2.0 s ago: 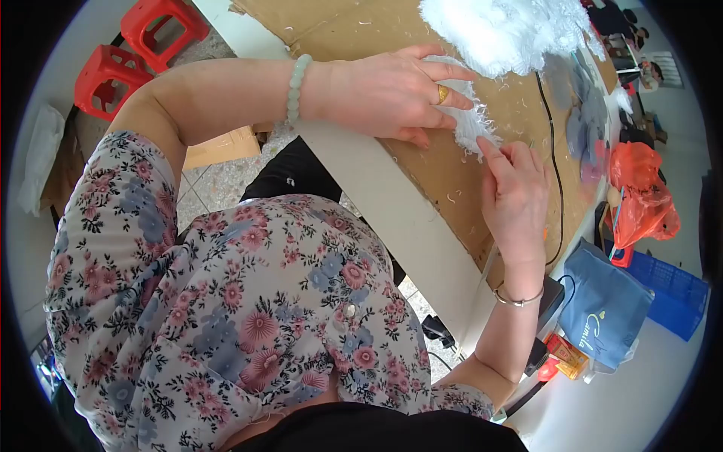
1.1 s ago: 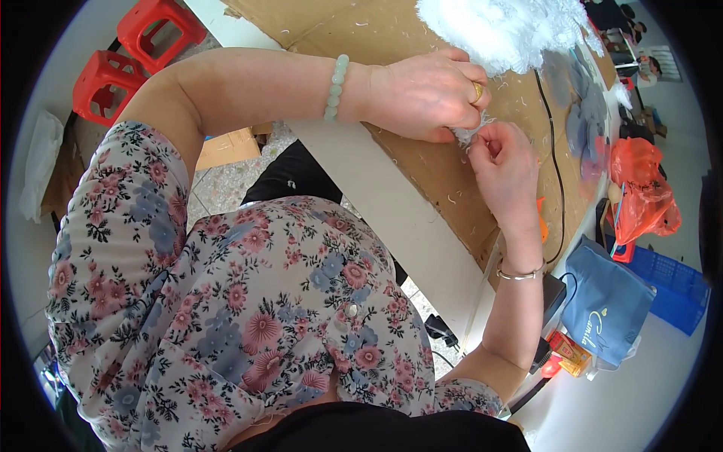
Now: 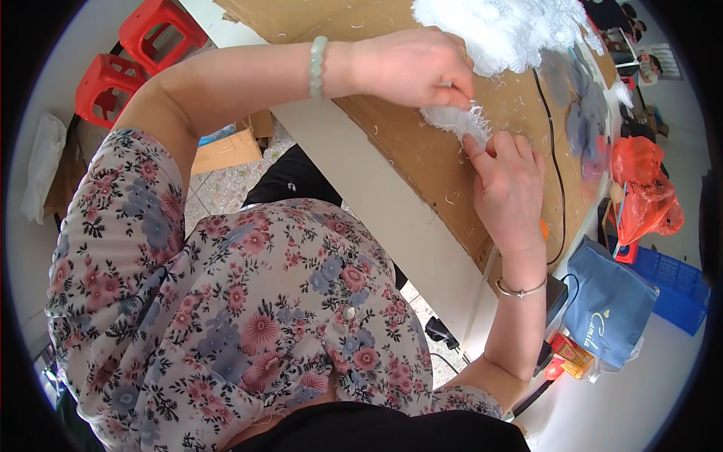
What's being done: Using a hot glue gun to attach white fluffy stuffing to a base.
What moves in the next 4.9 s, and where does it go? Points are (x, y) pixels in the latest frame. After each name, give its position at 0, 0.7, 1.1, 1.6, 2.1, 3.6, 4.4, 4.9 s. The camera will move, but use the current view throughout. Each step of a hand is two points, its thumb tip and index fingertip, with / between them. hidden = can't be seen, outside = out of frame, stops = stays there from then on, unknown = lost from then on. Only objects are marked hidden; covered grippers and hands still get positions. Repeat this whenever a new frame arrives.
small white fluffy fabric piece: (463, 121) (466, 116) (458, 104) (458, 104) (455, 100) (469, 91) (461, 93) (471, 118)
left hand: (457, 102)/(458, 94) (438, 110)/(446, 100) (408, 148)/(421, 132) (395, 165)/(435, 130) (418, 81)/(434, 71) (420, 119)/(440, 104) (417, 78)/(440, 82) (413, 93)/(436, 93)
right hand: (489, 163)/(471, 140) (480, 156)/(461, 126) (483, 158)/(462, 129) (487, 164)/(463, 131) (481, 155)/(455, 122) (481, 141)/(457, 111) (468, 139)/(442, 110) (500, 88)/(480, 65)

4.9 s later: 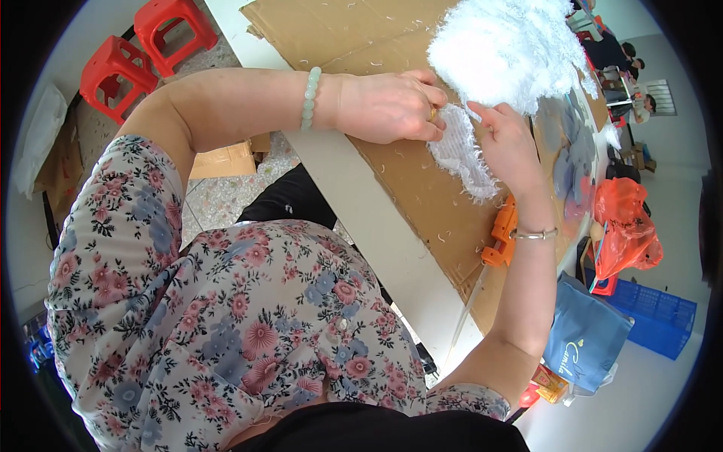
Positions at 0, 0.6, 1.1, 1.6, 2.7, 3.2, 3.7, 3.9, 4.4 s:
small white fluffy fabric piece: (463, 154) (465, 154) (472, 162) (462, 163) (461, 164) (474, 168) (483, 168) (479, 160) (471, 151)
orange hot glue gun: (503, 234) (503, 234) (503, 234) (503, 234) (503, 234) (503, 234) (503, 234) (503, 234) (523, 232)
left hand: (416, 130)/(435, 131) (416, 139)/(430, 136) (424, 143)/(442, 146) (426, 143)/(447, 145) (424, 143)/(447, 145) (432, 142)/(456, 143) (442, 144)/(465, 153) (447, 124)/(479, 134) (451, 110)/(454, 111)
right hand: (491, 128)/(475, 106) (475, 111)/(473, 108) (505, 146)/(492, 131) (495, 163)/(477, 136) (493, 153)/(474, 128) (501, 152)/(481, 130) (517, 261)/(532, 240) (519, 268)/(535, 239) (525, 268)/(533, 231)

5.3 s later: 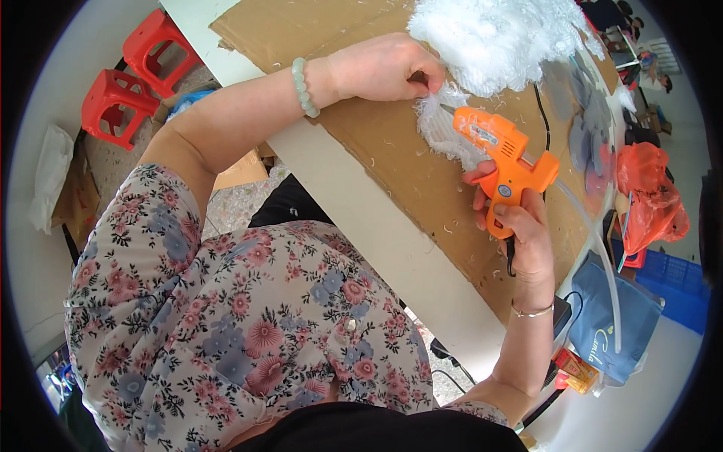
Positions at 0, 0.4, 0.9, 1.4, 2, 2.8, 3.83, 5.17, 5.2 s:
small white fluffy fabric piece: (447, 134) (449, 140) (452, 139) (456, 138) (455, 127) (441, 119) (440, 126) (472, 135) (476, 137)
orange hot glue gun: (506, 160) (500, 162) (501, 156) (509, 149) (546, 145) (566, 166) (485, 133) (586, 190) (587, 190)
left hand: (423, 90)/(429, 87) (425, 96)/(430, 95) (426, 96)/(431, 95) (429, 93)/(434, 91) (424, 83)/(430, 81) (422, 79)/(435, 74) (430, 88)/(445, 82) (474, 103)/(482, 102) (477, 109)/(484, 108)
right hand: (505, 210)/(486, 167) (492, 197)/(479, 172) (488, 184)/(479, 171) (489, 181)/(481, 171) (528, 189)/(519, 171) (544, 185)/(538, 167) (473, 157)/(470, 150) (550, 191)/(544, 178) (551, 191)/(546, 179)

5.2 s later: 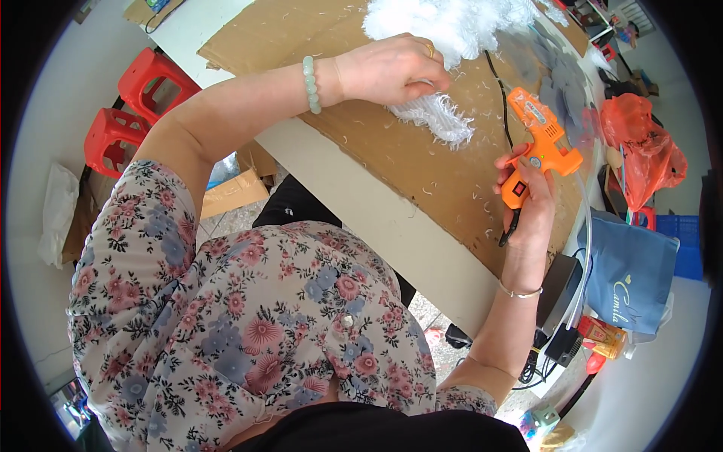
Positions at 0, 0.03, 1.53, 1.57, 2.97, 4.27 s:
small white fluffy fabric piece: (436, 116) (440, 117) (440, 122) (439, 124) (436, 136) (444, 116)
orange hot glue gun: (542, 144) (543, 144) (518, 156) (514, 154) (498, 144) (566, 163)
left hand: (433, 84)/(441, 82) (437, 90)/(445, 88) (443, 95)/(445, 89) (443, 95)/(446, 89) (450, 107)/(448, 99) (452, 94)/(468, 67)
right hand: (523, 160)/(517, 149) (525, 160)/(519, 149) (487, 179)/(485, 162) (483, 178)/(481, 161) (473, 173)/(479, 157) (537, 181)/(541, 169)

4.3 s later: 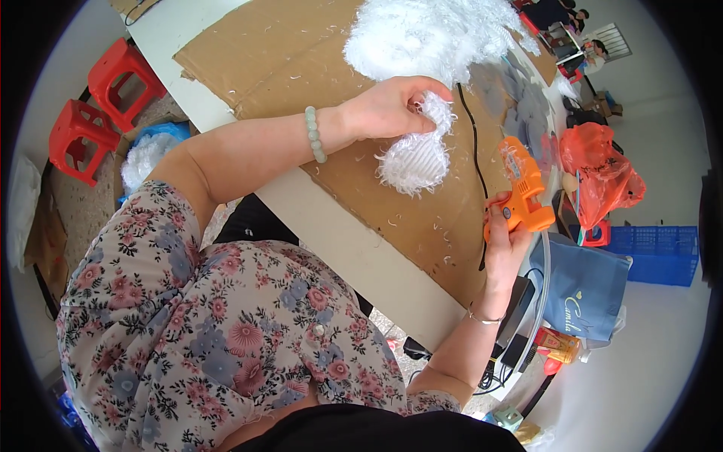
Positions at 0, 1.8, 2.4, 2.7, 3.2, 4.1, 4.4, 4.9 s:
small white fluffy fabric piece: (420, 149) (257, 78) (272, 93) (266, 94) (263, 99) (260, 98) (262, 99) (268, 117)
orange hot glue gun: (523, 192) (467, 197) (360, 148) (352, 139) (344, 141) (340, 144) (343, 146) (390, 152)
left hand: (430, 130)/(446, 107) (247, 53)/(248, 23) (261, 138)/(267, 121) (260, 152)/(263, 131) (254, 168)/(264, 138) (257, 164)/(252, 143) (254, 164)/(261, 137) (268, 98)/(283, 93)
right hand: (496, 207)/(500, 196) (435, 219)/(439, 204) (354, 185)/(347, 162) (345, 175)/(340, 157) (338, 176)/(337, 159) (333, 178)/(335, 168) (336, 183)/(337, 171) (372, 188)/(375, 171)

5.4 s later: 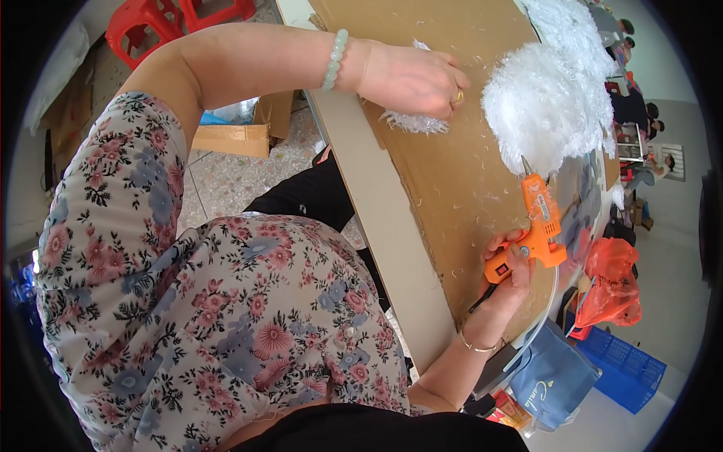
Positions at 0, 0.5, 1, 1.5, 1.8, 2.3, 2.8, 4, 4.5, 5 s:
small white fluffy fabric piece: (415, 118) (425, 122) (437, 122) (430, 97) (441, 99) (416, 84) (417, 72) (414, 75) (414, 78) (428, 54)
orange hot glue gun: (540, 227) (595, 295) (586, 291) (576, 188) (516, 102) (493, 88) (502, 86) (490, 76) (481, 70) (513, 85)
left hand: (425, 109)/(434, 110) (437, 116)/(461, 123) (442, 111)/(457, 114) (416, 91)/(433, 92) (422, 98)/(441, 98) (422, 40)/(418, 35) (399, 19)/(392, 15) (417, 45)/(412, 40) (403, 58)/(395, 52) (414, 36)/(415, 31)
right hand: (515, 247)/(515, 232) (579, 301)/(581, 287) (574, 292)/(576, 281) (552, 202)/(548, 185) (493, 107)/(492, 101) (460, 99)/(465, 93) (466, 96)/(470, 87) (454, 90)/(453, 81) (447, 85)/(445, 77) (471, 87)/(472, 76)

